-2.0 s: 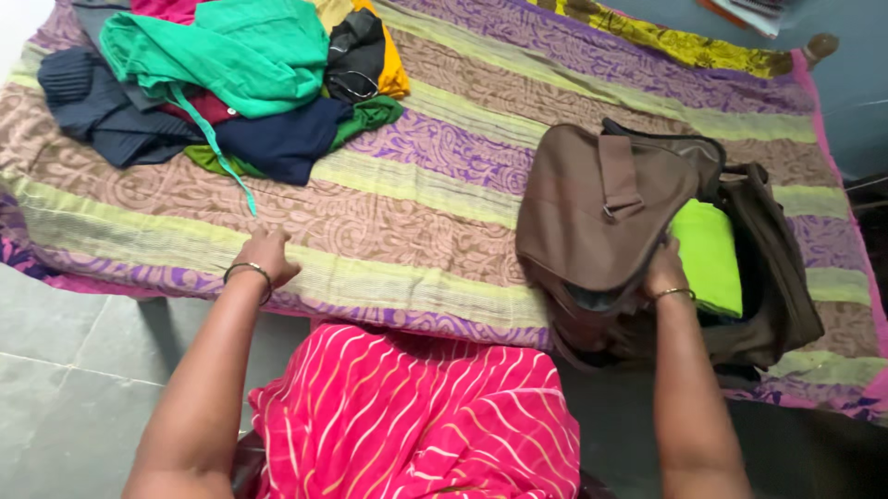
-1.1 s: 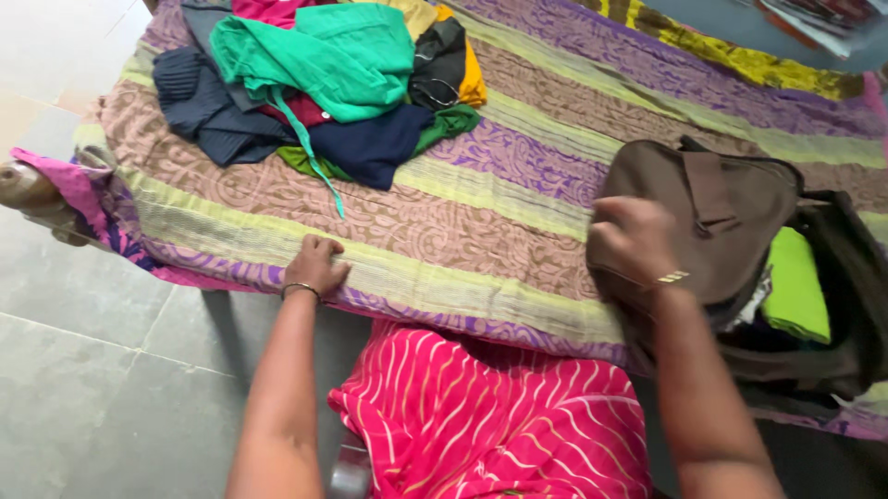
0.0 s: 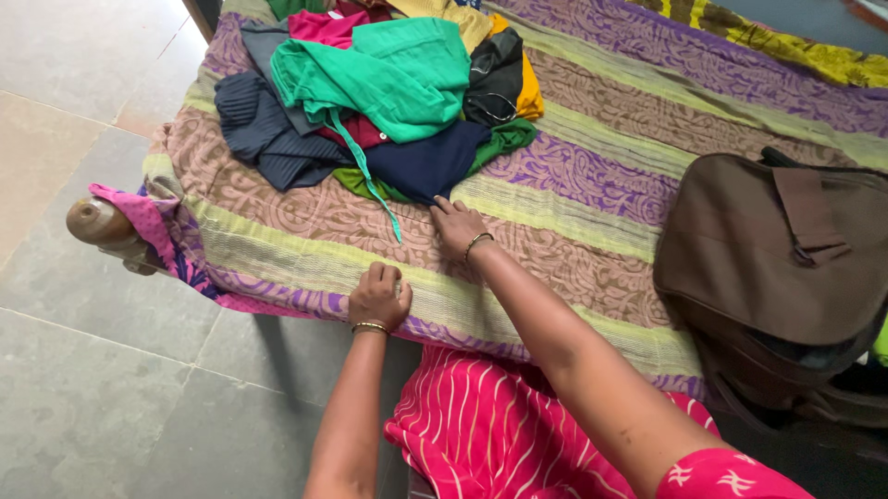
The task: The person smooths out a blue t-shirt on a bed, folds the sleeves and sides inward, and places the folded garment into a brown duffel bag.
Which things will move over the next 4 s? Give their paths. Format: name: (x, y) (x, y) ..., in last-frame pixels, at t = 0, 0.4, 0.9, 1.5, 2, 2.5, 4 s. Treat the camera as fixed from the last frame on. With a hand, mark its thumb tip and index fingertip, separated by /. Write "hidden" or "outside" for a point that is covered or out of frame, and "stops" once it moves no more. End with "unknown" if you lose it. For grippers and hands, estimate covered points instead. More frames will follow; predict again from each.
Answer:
navy blue t-shirt: (423, 162) (430, 168) (431, 166) (442, 266) (464, 290) (517, 222) (485, 224)
left hand: (406, 282)/(397, 277) (405, 282)/(397, 276) (404, 282)/(395, 276) (406, 285)/(391, 273) (387, 279)/(387, 276) (401, 285)/(394, 280) (395, 285)/(388, 278)
right hand: (443, 232)/(435, 207) (443, 247)/(429, 220) (442, 203)/(445, 211) (499, 269)/(509, 282) (529, 288)/(537, 309) (635, 84)/(619, 72) (548, 302)/(555, 279)

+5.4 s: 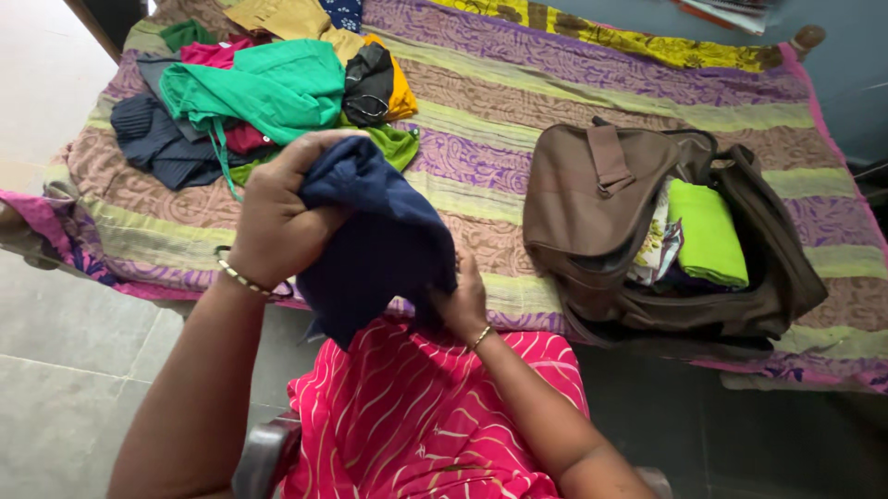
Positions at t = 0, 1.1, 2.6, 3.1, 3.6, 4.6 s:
navy blue t-shirt: (375, 236) (350, 229) (441, 371) (415, 164) (499, 17) (411, 178)
left hand: (352, 200)/(357, 142) (456, 284)/(442, 267) (54, 241)/(25, 193) (197, 37)/(211, 13) (176, 15)/(184, 1) (300, 292)/(300, 284)
right hand: (428, 283)/(451, 249) (454, 254)/(438, 253) unknown

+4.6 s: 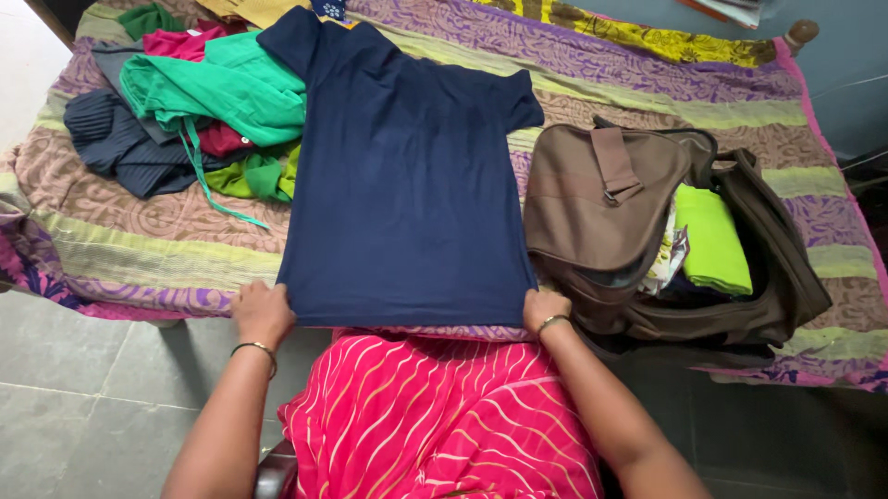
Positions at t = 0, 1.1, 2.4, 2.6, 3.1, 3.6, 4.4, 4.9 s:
left hand: (284, 304)/(283, 295) (357, 279)/(338, 248) (352, 282)/(335, 251) (352, 281)/(335, 250) (350, 281)/(334, 251) (350, 281)/(334, 251) (348, 279)/(331, 248) (398, 249)/(372, 223)
right hand: (532, 303)/(535, 299) (482, 260)/(504, 237) (478, 221)/(498, 199) (422, 221)/(425, 194) (408, 216)/(420, 193) (476, 223)/(498, 201) (469, 285)/(488, 262) (471, 282)/(489, 259)

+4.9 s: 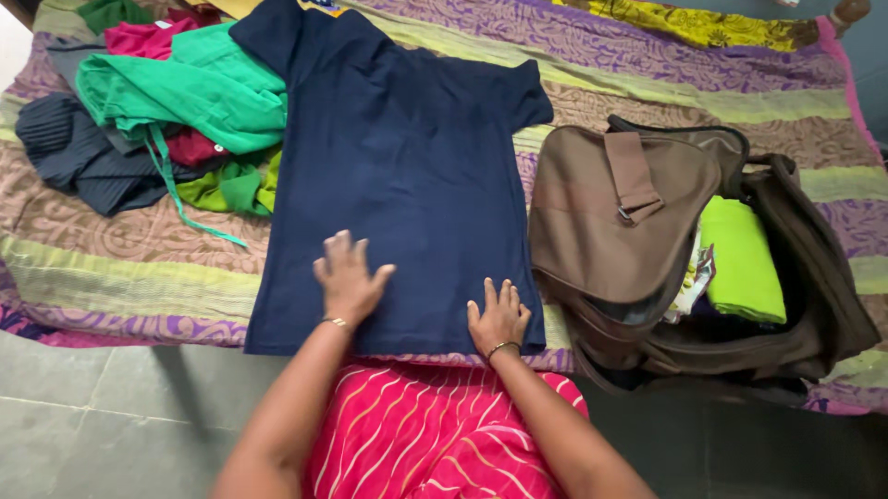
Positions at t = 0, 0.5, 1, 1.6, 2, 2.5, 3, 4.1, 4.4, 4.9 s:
navy blue t-shirt: (400, 187) (400, 187) (400, 187) (400, 187) (400, 187) (400, 187) (400, 187) (400, 187) (400, 187) (409, 203)
left hand: (391, 272)/(362, 243) (443, 252)/(423, 212) (377, 187)/(355, 159) (349, 261)/(326, 226) (327, 307)/(302, 268) (326, 306)/(301, 269) (326, 307)/(301, 270) (326, 309)/(298, 273) (325, 308)/(296, 271) (298, 322)/(256, 291)
right hand: (472, 305)/(492, 279) (474, 308)/(492, 282) (474, 309)/(492, 281) (475, 310)/(493, 283) (477, 311)/(496, 285) (478, 309)/(496, 283) (480, 311)/(499, 285) (480, 313)/(499, 288) (479, 313)/(498, 287) (513, 317)/(538, 299)

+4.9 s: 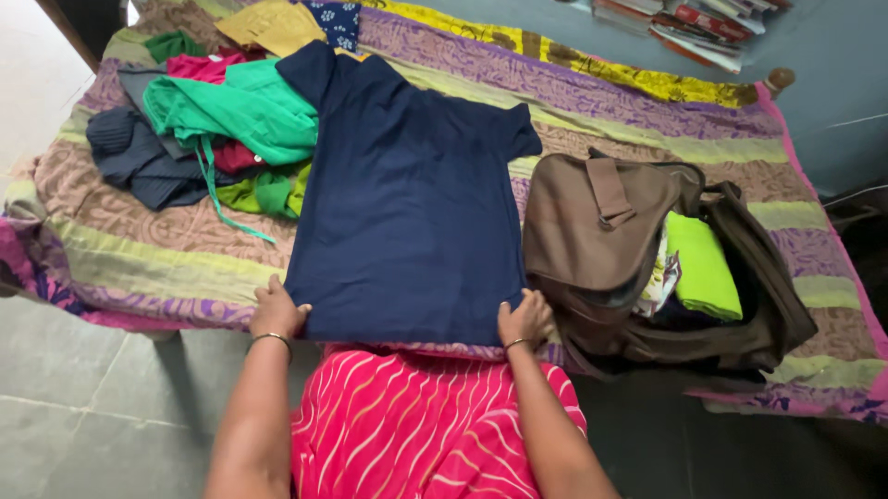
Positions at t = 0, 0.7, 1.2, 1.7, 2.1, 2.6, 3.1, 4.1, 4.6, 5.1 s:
navy blue t-shirt: (412, 205) (411, 205) (374, 172) (373, 176) (373, 178) (370, 186) (419, 255) (436, 262) (427, 262) (423, 262)
left hand: (311, 305)/(276, 276) (327, 281)/(315, 269) (358, 274)/(352, 255) (365, 270)/(365, 257) (363, 275)/(367, 248) (393, 285)/(395, 272) (440, 282)/(438, 285) (463, 224)/(472, 215) (379, 244)/(363, 227) (392, 191)/(385, 193)
right hand: (500, 307)/(522, 292) (520, 290)/(525, 289) (368, 272)/(364, 262) (375, 276)/(377, 271) (376, 291)/(377, 275) (394, 352)/(388, 340) (506, 461)/(495, 454) (535, 406)/(522, 411) (516, 397)/(503, 394) (510, 382)/(500, 380)

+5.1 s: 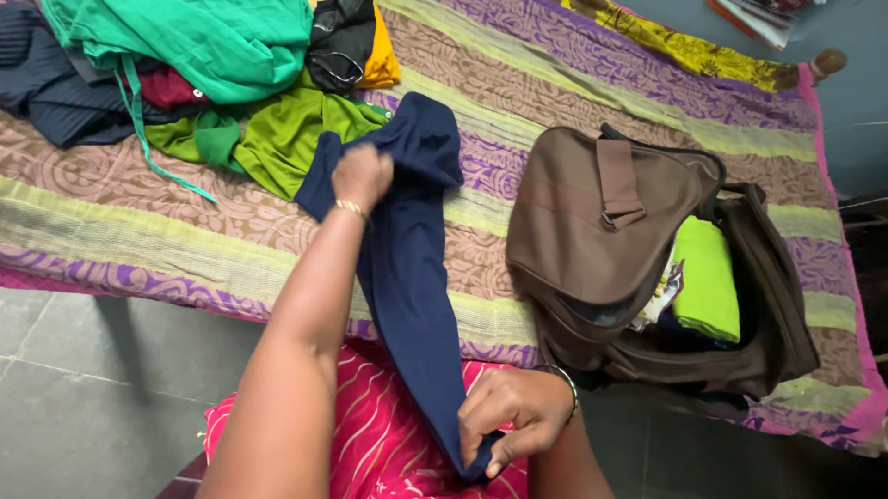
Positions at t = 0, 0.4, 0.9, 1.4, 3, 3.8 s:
navy blue t-shirt: (407, 256) (406, 250) (422, 260) (424, 267) (296, 353) outside
left hand: (379, 154)/(371, 156) (357, 147)/(338, 134) (395, 186)/(368, 137) (333, 188)/(310, 171) outside outside
right hand: (494, 476)/(481, 466) (498, 458)/(487, 449) (633, 454)/(616, 470) (630, 438)/(612, 440) outside (656, 101)/(664, 91)

